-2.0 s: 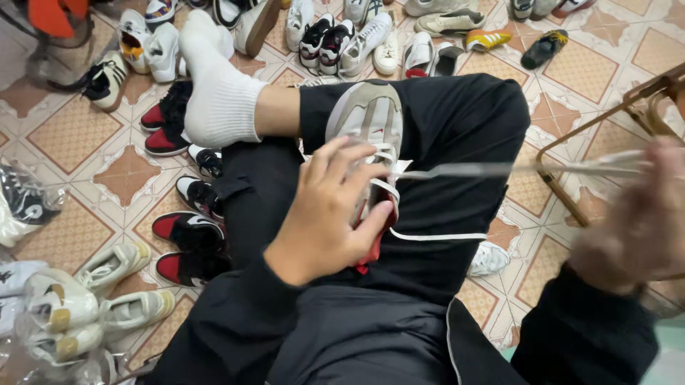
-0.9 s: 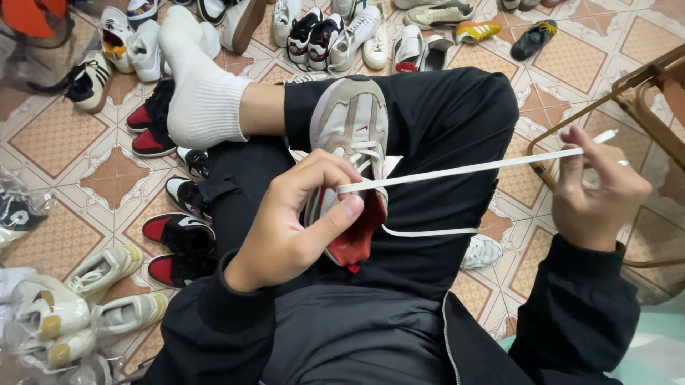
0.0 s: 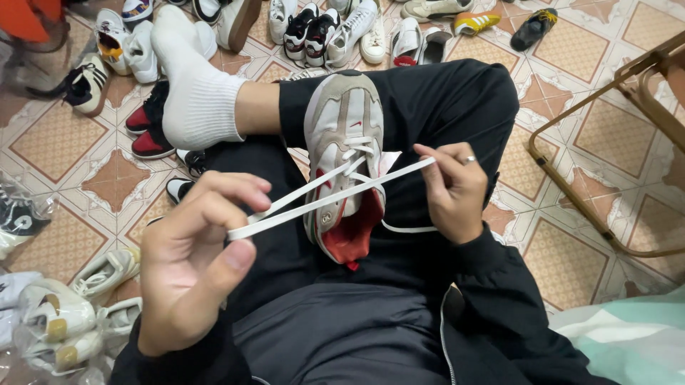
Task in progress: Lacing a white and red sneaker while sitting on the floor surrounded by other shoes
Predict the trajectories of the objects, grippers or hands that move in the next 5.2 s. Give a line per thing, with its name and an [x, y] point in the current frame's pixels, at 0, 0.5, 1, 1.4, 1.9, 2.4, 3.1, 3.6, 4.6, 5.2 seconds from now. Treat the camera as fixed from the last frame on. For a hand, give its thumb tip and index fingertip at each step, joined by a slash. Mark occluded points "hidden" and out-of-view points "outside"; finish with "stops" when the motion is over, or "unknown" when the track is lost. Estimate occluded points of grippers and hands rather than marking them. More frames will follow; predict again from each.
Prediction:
white shoelace: [337, 190] [317, 191] [312, 186] [310, 183] [306, 184] [303, 185] [297, 186] [293, 185] [340, 185] [344, 180]
left hand: [249, 251]/[246, 249] [208, 246]/[213, 246] [202, 239]/[208, 238] [196, 226]/[200, 232] [191, 215]/[196, 215] [190, 199]/[194, 203] [187, 198]/[200, 193] [181, 190]/[192, 201] [358, 234]/[353, 213] [357, 218]/[358, 185]
right hand: [426, 161]/[419, 149] [401, 166]/[406, 161] [394, 161]/[399, 165] [389, 159]/[397, 163] [379, 170]/[389, 170] [376, 170]/[384, 169] [363, 176]/[376, 173] [359, 186]/[365, 175] [355, 200]/[365, 180] [359, 202]/[368, 180]

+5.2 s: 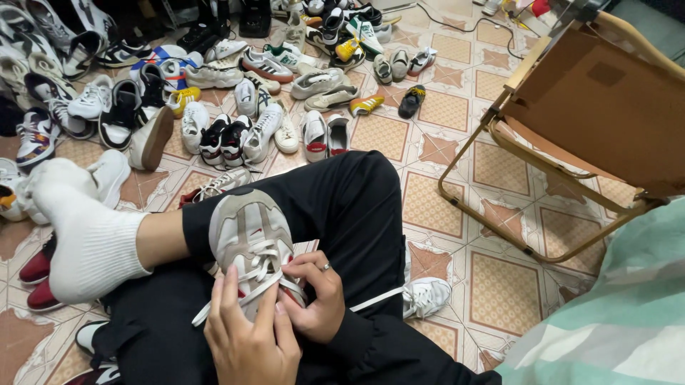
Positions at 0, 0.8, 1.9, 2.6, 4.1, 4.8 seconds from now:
white shoelace: [261, 278] [261, 272] [261, 268] [263, 274] [265, 290] [241, 309]
left hand: [283, 311]/[275, 278] [278, 282]/[266, 273] [276, 285]/[266, 276] [272, 292]/[267, 287] [274, 336]/[273, 338] outside
right hand: [281, 295]/[283, 271] [285, 291]/[284, 268] [287, 296]/[279, 267] [290, 298]/[281, 273] [294, 291]/[288, 270] [291, 287]/[285, 267]

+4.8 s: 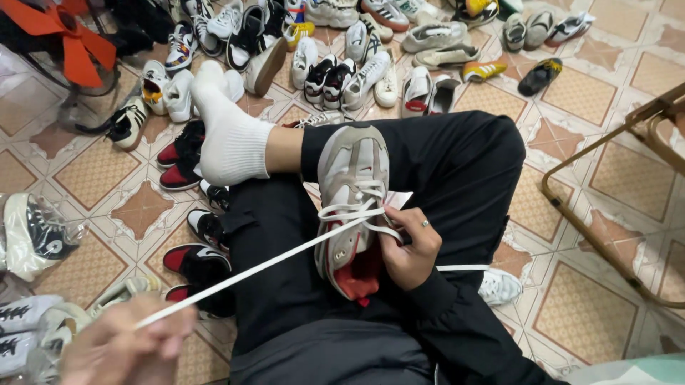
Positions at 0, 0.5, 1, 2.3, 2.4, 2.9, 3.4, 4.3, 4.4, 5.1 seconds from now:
white, beige and red sneaker: [352, 211] [350, 209] [353, 210] [351, 196] [351, 195] [352, 197] [353, 197] [357, 191] stops
white shoelace: [342, 228] [341, 229] [341, 229] [362, 196] [363, 197] [363, 199] [365, 203] [371, 203] [371, 202] [381, 216]
right hand: [383, 227]/[384, 206] [375, 217]/[379, 207] [376, 218]/[382, 205] [361, 223]/[366, 224] [364, 225]/[366, 225] [364, 229]/[366, 229] [372, 233]/[374, 238] [361, 224]/[384, 202] [363, 225]/[385, 200] [370, 222]/[382, 207]

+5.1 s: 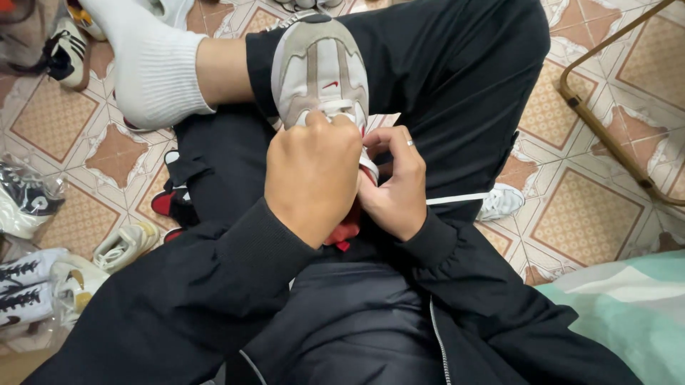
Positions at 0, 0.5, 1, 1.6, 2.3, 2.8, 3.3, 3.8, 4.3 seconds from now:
white, beige and red sneaker: [326, 120] [326, 115] [326, 111] [331, 133] [327, 138] [315, 135] [318, 134] [325, 134] [329, 141]
white shoelace: [362, 155] [372, 165] [460, 202] [367, 164] [348, 144] [329, 141] [327, 147] [337, 139] [343, 140]
left hand: [328, 150]/[335, 144] [351, 128]/[344, 132] [351, 119]/[368, 135] [334, 135]/[336, 152] [327, 152]/[323, 152] [307, 168]/[303, 157] [305, 168]/[295, 161] [328, 184]/[291, 190] [328, 198]/[299, 199]
right hand: [351, 163]/[364, 142] [357, 166]/[367, 142] [342, 165]/[364, 139] [358, 170]/[366, 156] [358, 164]/[360, 145] [354, 155]/[359, 162] [374, 162]/[374, 172] [362, 169]/[365, 142] [361, 185]/[362, 150]

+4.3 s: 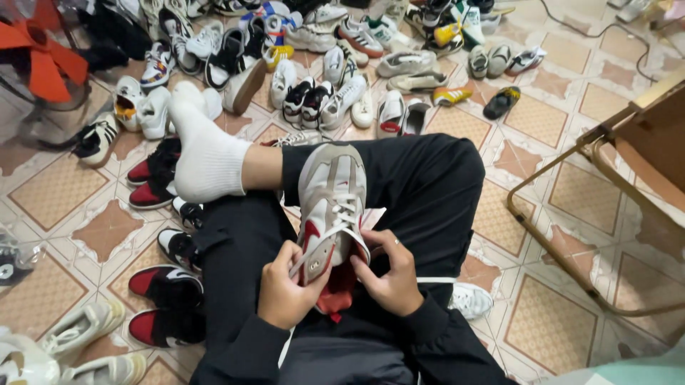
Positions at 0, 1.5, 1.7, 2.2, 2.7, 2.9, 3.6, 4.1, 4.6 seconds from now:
left hand: [326, 272]/[302, 271] [330, 273]/[300, 274] [332, 276]/[304, 277] [322, 270]/[307, 285] stops

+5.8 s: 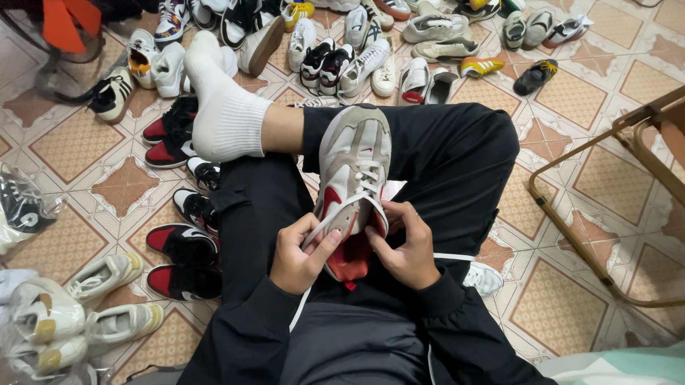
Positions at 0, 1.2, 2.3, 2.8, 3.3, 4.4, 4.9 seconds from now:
white shoelace: [364, 194] [355, 195] [355, 195] [359, 195] [372, 226] [390, 200] [379, 197]
left hand: [338, 235]/[321, 248] [328, 236]/[315, 252] [326, 237]/[316, 250] [317, 235]/[313, 256] [361, 327]/[344, 335] [379, 211]/[380, 202] [212, 174]/[259, 146]
right hand: [364, 231]/[378, 204] [364, 232]/[378, 204] [368, 232]/[374, 203] [377, 233]/[391, 206] [352, 245]/[355, 210] unknown

